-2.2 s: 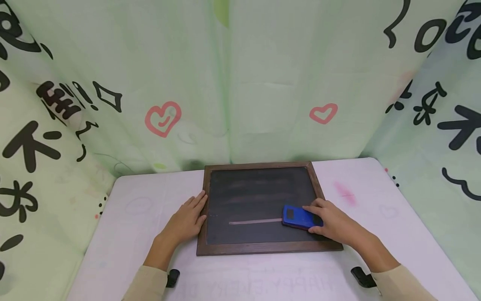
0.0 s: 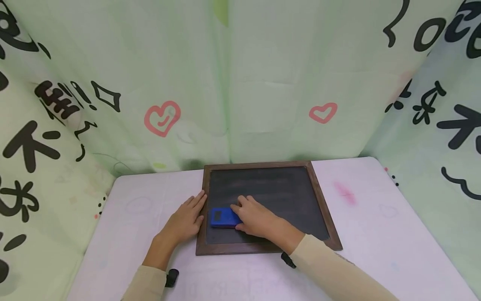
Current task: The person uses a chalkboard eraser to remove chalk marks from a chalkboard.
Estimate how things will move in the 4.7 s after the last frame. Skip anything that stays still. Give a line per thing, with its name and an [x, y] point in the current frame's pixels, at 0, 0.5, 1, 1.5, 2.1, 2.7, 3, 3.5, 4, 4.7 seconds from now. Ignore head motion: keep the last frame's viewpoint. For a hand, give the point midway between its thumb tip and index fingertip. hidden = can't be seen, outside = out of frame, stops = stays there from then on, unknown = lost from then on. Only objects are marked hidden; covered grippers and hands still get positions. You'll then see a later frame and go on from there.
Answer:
blue chalkboard eraser: [228, 217] [263, 215] [304, 214] [298, 214] [260, 214] [226, 211] [224, 211] [225, 224] [237, 232] [287, 218]
right hand: [240, 215] [272, 213] [312, 211] [306, 211] [268, 212] [235, 209] [233, 209] [234, 221] [248, 229] [295, 215]

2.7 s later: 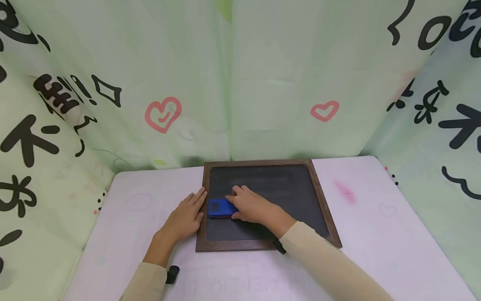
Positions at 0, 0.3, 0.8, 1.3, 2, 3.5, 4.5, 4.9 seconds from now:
blue chalkboard eraser: [226, 208] [224, 208] [225, 221] [237, 229] [287, 215] [311, 184] [342, 172] [348, 180]
right hand: [236, 206] [233, 206] [234, 218] [248, 226] [295, 213] [320, 185] [350, 177] [358, 186]

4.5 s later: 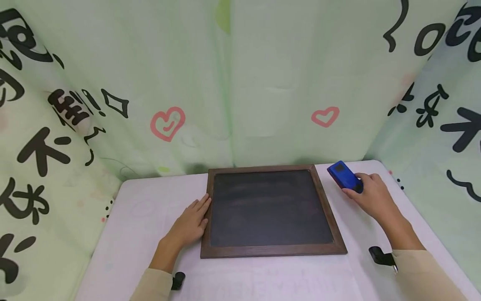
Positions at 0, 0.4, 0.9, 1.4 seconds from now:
blue chalkboard eraser: [345, 177] [352, 185] [349, 189] [349, 190]
right hand: [354, 182] [362, 191] [360, 196] [360, 197]

